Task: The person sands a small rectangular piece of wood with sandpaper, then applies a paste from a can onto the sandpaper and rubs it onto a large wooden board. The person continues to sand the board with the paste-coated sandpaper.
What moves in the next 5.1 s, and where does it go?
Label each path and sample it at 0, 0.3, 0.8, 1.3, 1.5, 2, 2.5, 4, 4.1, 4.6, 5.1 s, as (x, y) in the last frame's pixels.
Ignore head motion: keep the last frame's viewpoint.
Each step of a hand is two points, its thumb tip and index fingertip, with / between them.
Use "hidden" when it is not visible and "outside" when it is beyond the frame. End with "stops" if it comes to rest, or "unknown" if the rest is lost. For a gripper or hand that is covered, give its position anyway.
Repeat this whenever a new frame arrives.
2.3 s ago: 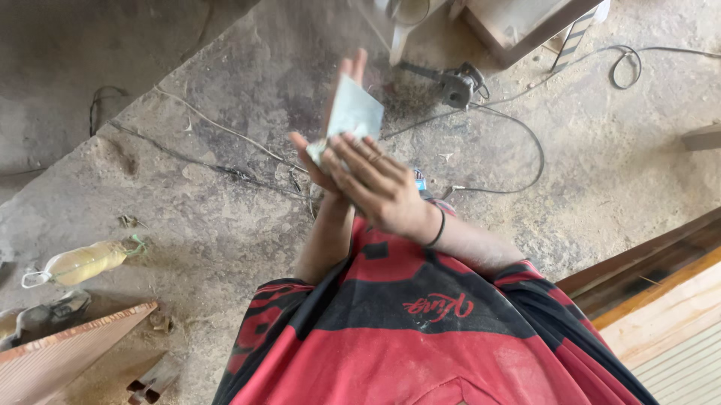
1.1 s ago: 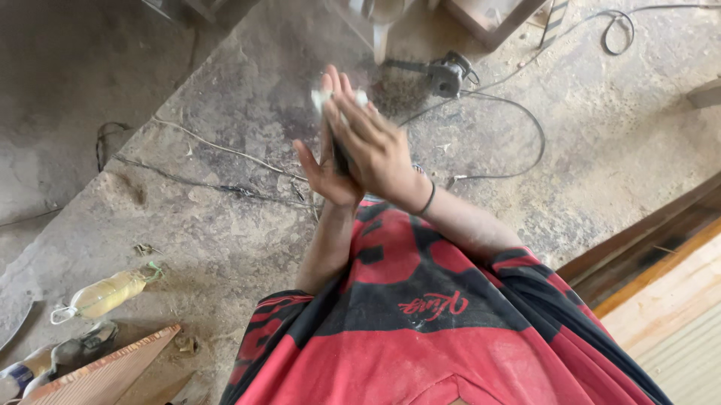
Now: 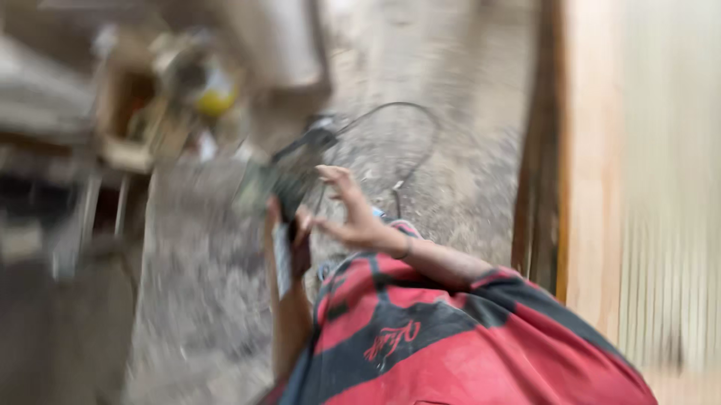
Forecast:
stained metal scraper blade: (274, 183) (228, 195) (236, 230) (203, 245) (197, 256) (206, 263) (211, 271) (218, 265) (215, 265) (225, 270) (210, 262)
gray rectangular sanding sheet: (284, 253) (302, 231) (259, 229) (251, 255) (258, 268) (260, 280) (250, 286) (252, 247) (257, 272) (244, 241) (240, 270)
left hand: (269, 200)/(293, 224) (249, 198)/(253, 195) (250, 248)/(248, 251) (206, 277)/(169, 229) (186, 285)/(158, 230) (181, 307)/(168, 236) (194, 324)/(190, 262) (188, 309)/(198, 233) (189, 307)/(199, 231) (194, 305)/(199, 233) (196, 305)/(193, 232)
right hand: (316, 222)/(316, 183) (304, 226)/(297, 213) (294, 231)/(255, 224) (281, 267)/(236, 260) (288, 283)/(244, 277) (285, 292)/(242, 285) (277, 303)/(238, 295) (272, 280)/(242, 267) (274, 281)/(241, 270) (257, 282)/(229, 267) (253, 281)/(222, 267)

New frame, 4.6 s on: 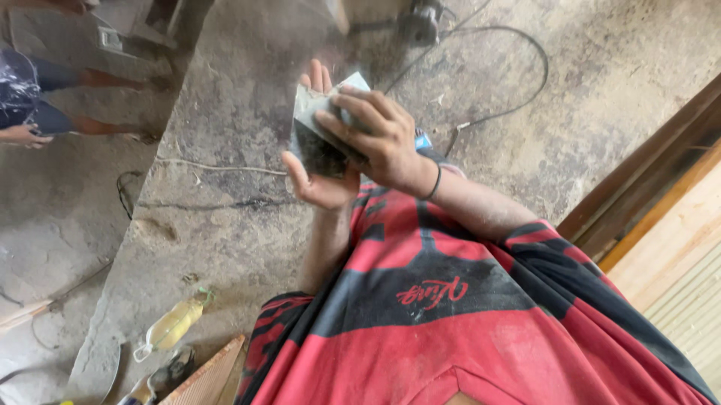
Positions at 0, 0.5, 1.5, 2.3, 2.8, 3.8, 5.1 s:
stained metal scraper blade: (314, 133) (304, 115) (315, 139) (314, 79) (308, 77) (297, 118) (270, 127)
gray rectangular sanding sheet: (344, 110) (328, 141) (337, 104) (324, 110) (355, 90) (326, 89) (304, 133)
left hand: (275, 154)/(301, 77) (278, 155)/(295, 73) (284, 147)/(307, 77) (282, 114)/(307, 42) (310, 111)/(325, 76) (274, 150)/(274, 52) (267, 159)/(257, 87)
right hand: (336, 160)/(319, 131) (334, 158)/(314, 128) (337, 147)/(317, 118) (327, 146)/(312, 119) (348, 136)/(350, 105) (324, 134)/(303, 89) (322, 146)/(297, 138)

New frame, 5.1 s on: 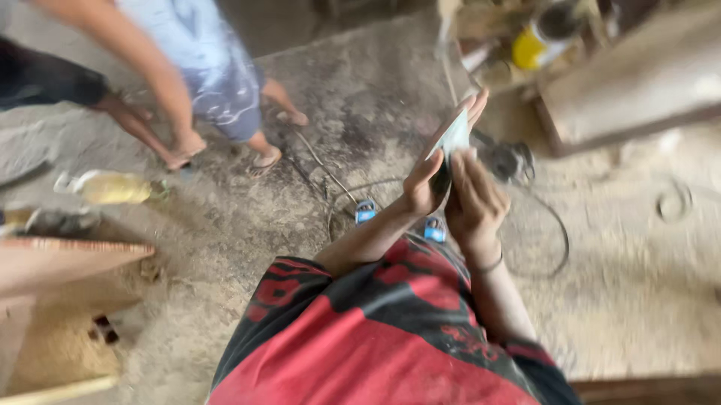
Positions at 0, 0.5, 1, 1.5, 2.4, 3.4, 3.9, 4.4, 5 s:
stained metal scraper blade: (453, 137) (448, 150) (447, 143) (412, 128) (459, 152) (458, 155) (410, 190) (416, 202) hidden
gray rectangular sanding sheet: (461, 161) (481, 147) (455, 175) (495, 191) (439, 179) (496, 152) (485, 176) (454, 191) (426, 165)
left hand: (435, 155)/(468, 106) (416, 139)/(470, 102) (420, 152)/(461, 104) (414, 127)/(425, 127) (426, 148)/(467, 114) (421, 155)/(474, 138) (411, 133)/(437, 151) (453, 161)/(448, 168) (351, 209)/(355, 189)
right hand: (460, 180)/(455, 160) (455, 178)/(457, 150) (447, 189)/(445, 160) (483, 182)/(488, 163) (430, 203)/(430, 178) (475, 171)/(480, 140) (479, 177)/(487, 172) (460, 179)/(454, 180) (429, 153)/(427, 149)

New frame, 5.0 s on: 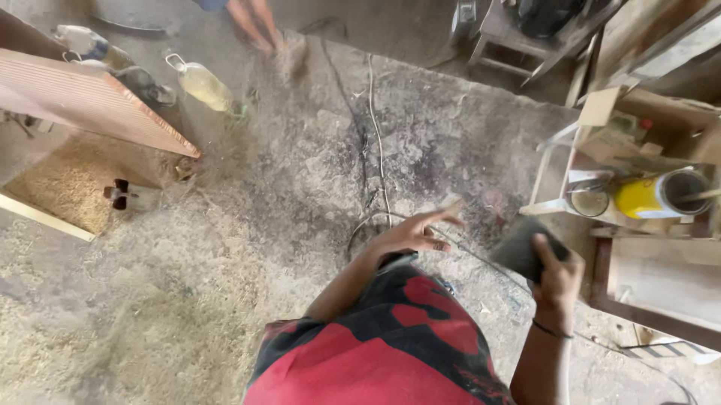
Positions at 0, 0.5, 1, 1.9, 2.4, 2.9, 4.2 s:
stained metal scraper blade: hidden hidden hidden (627, 133) (589, 146) (537, 196) (536, 214)
gray rectangular sanding sheet: (527, 249) (517, 181) (451, 187) (700, 193) (617, 159) (547, 200) (546, 222)
left hand: (449, 245)/(458, 228) (424, 222)/(422, 232) (455, 123)/(463, 122) (630, 136)/(617, 130) (607, 149)/(589, 146) (548, 191)/(537, 193) (547, 213)/(535, 219)
right hand: (540, 241)/(536, 235) (520, 170)/(518, 174) (442, 187)/(447, 186) (699, 206)/(697, 200) (632, 157)/(619, 170) (640, 143)/(633, 156) (632, 154)/(631, 173)

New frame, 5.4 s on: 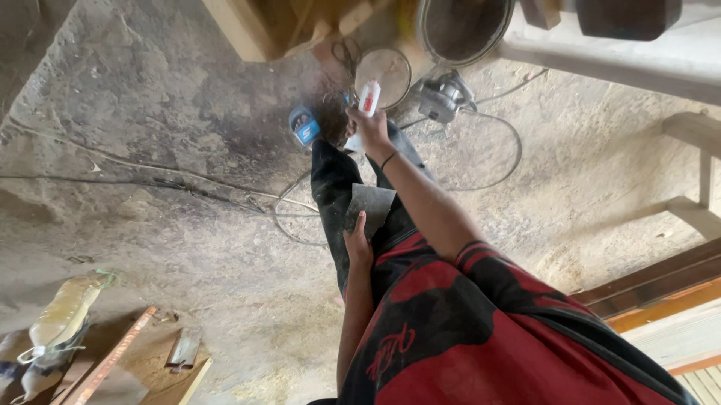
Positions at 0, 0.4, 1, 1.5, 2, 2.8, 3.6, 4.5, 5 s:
stained metal scraper blade: (355, 219) (357, 216) (353, 215) (325, 237) (301, 240) (294, 231) (311, 99) hidden hidden
gray rectangular sanding sheet: (371, 207) (370, 203) (368, 203) (340, 227) (317, 233) (309, 218) (327, 84) (332, 77) (308, 121)
white and red tube: (366, 108) (365, 88) (385, 121) (384, 102) (386, 96) (389, 97) (388, 99) (386, 87) (388, 95)
left hand: (361, 211)/(361, 206) (364, 208)/(364, 205) (357, 207)/(359, 205) (331, 228)/(330, 223) (308, 234)/(308, 226) (300, 221)/(300, 219) (322, 87)/(321, 82) (328, 78)/(327, 75) (302, 125)/(299, 123)
right hand: (347, 109)/(352, 111) (346, 73)/(354, 77) (376, 104)/(375, 114) (383, 99)/(382, 105) (378, 99)/(389, 108) (386, 97)/(386, 110) (395, 92)/(387, 103) (389, 87)/(385, 102) (383, 86)/(385, 88)

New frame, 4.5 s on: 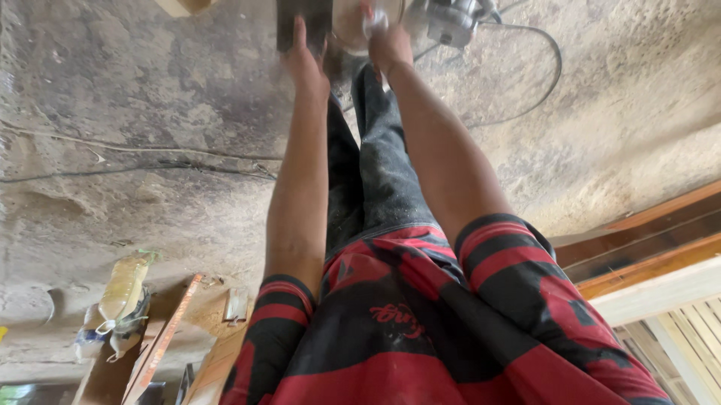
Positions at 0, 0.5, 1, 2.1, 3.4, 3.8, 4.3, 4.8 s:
stained metal scraper blade: hidden hidden hidden hidden (300, 89) (296, 65) (301, 46) (290, 46)
gray rectangular sanding sheet: (304, 23) (287, 84) (282, 107) (278, 122) (335, 70) (337, 39) (338, 21) (336, 19)
white and red tube: (375, 23) (375, 36) (373, 39) hidden outside stops
left hand: (299, 25)/(298, 20) (281, 91)/(279, 88) (278, 114)/(273, 115) (273, 130)/(267, 131) (308, 87)/(304, 81) (313, 62)/(320, 49) (306, 47)/(316, 31) (298, 37)/(299, 21)
right hand: (376, 24)/(375, 45) (367, 25)/(372, 25) (370, 32)/(374, 29) (371, 40)/(377, 38) outside outside (522, 12)/(533, 18) outside/(503, 2)

